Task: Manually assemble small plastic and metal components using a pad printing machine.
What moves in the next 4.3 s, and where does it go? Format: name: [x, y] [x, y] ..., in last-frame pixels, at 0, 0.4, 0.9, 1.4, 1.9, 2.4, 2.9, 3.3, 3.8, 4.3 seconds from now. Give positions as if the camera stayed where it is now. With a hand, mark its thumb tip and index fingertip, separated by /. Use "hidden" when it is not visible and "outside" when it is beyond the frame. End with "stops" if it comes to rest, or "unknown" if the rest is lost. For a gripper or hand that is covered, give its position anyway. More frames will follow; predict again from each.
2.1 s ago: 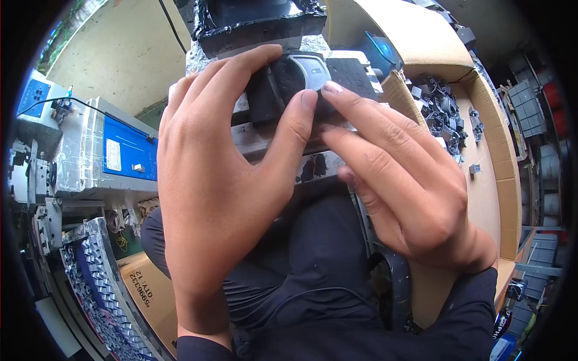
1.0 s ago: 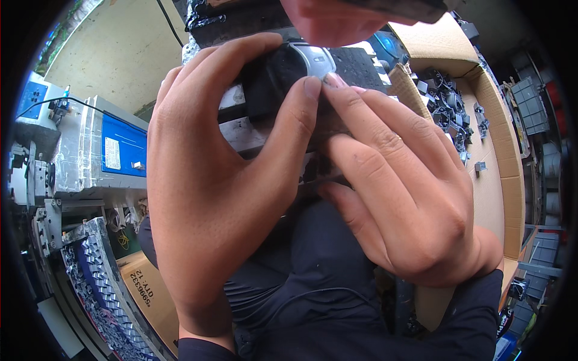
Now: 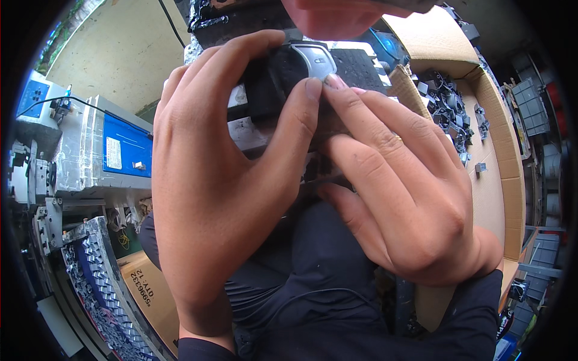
gray plastic button cap with lock icon: [318, 61] [312, 58] [299, 292] [294, 320] stops
left hand: [329, 84]/[288, 42] [307, 88]/[291, 43] [297, 335]/[288, 239] [276, 353]/[293, 287] [278, 355]/[296, 286] [278, 357]/[296, 287] [288, 353]/[282, 283] [305, 352]/[265, 304] [306, 353]/[263, 304] [304, 342]/[267, 306]
right hand: [353, 185]/[352, 142] [395, 104]/[378, 81] [314, 294]/[327, 272] [307, 316]/[315, 308] [309, 316]/[322, 307] [309, 316]/[322, 307] [306, 312]/[309, 300] [304, 312]/[298, 301] unknown

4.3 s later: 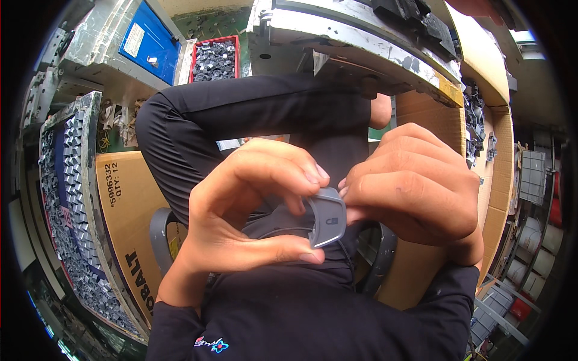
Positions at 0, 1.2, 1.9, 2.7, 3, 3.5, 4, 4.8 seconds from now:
gray plastic button cap with lock icon: [329, 218] [50, 223] [72, 204] stops
left hand: [319, 261]/[312, 185] [50, 229]/[50, 215] [75, 204]/[69, 200] [77, 203]/[72, 199] [77, 204]/[72, 199] [76, 204]/[71, 199] stops
right hand: [342, 221]/[351, 189] [389, 152]/[387, 141] [389, 151]/[384, 138] [385, 156]/[379, 137] stops

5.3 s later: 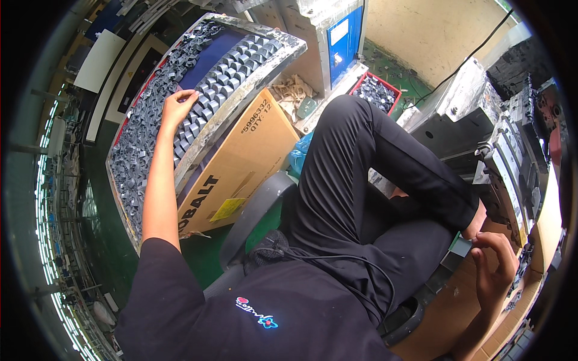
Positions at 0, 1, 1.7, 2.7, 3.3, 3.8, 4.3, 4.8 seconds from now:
gray plastic button cap with lock icon: [198, 93] [186, 92] [409, 260] [407, 265] [411, 269] [418, 258] [427, 256] [428, 254]
left hand: [198, 93]/[195, 92] [184, 90]/[181, 90] [394, 272]/[414, 248] [408, 222]/[414, 237] [399, 270]/[427, 245] [396, 289]/[406, 264] [426, 270]/[415, 250] [408, 280]/[436, 253]

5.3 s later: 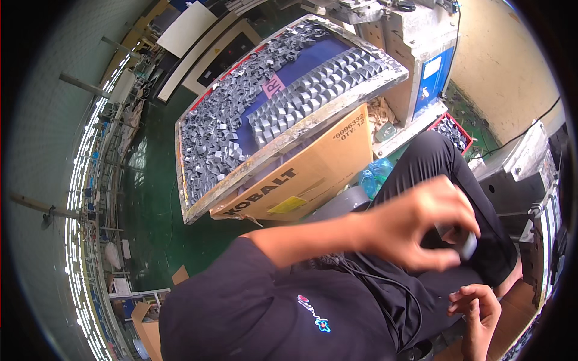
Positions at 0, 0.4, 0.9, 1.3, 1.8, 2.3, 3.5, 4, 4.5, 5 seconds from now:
gray plastic button cap with lock icon: [467, 245] [274, 77] [287, 88] [296, 87] stops
left hand: [448, 261]/[472, 233] [274, 79]/[272, 70] [288, 92]/[283, 85] [297, 90]/[293, 83] [298, 93]/[293, 86] [297, 93]/[293, 86] [291, 86]/[294, 84] stops
right hand: [474, 297]/[462, 286] [480, 292]/[469, 286] [480, 289]/[468, 286] stops

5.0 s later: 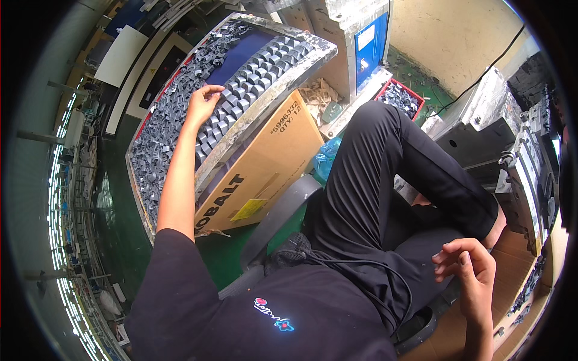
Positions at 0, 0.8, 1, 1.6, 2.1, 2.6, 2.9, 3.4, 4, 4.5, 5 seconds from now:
gray plastic button cap with lock icon: hidden hidden hidden hidden hidden [537, 272] [526, 271] [542, 243] [552, 191] stops
left hand: [221, 93]/[225, 87] [212, 71]/[214, 65] [254, 65]/[258, 54] [427, 139]/[419, 132] [439, 165]/[445, 153] [485, 247]/[498, 236] [512, 260]/[534, 252] [540, 220]/[551, 214] [544, 179]/[551, 173] [542, 194]/[551, 181] [541, 194]/[551, 177]
right hand: [462, 249]/[445, 248] [490, 251]/[472, 244] [529, 260]/[522, 248] [541, 274]/[545, 266] [536, 259]/[542, 251] [534, 285]/[543, 267] [521, 292]/[534, 270] [532, 262]/[543, 255] [550, 212]/[553, 204] [533, 236]/[546, 214] [534, 232]/[546, 210]

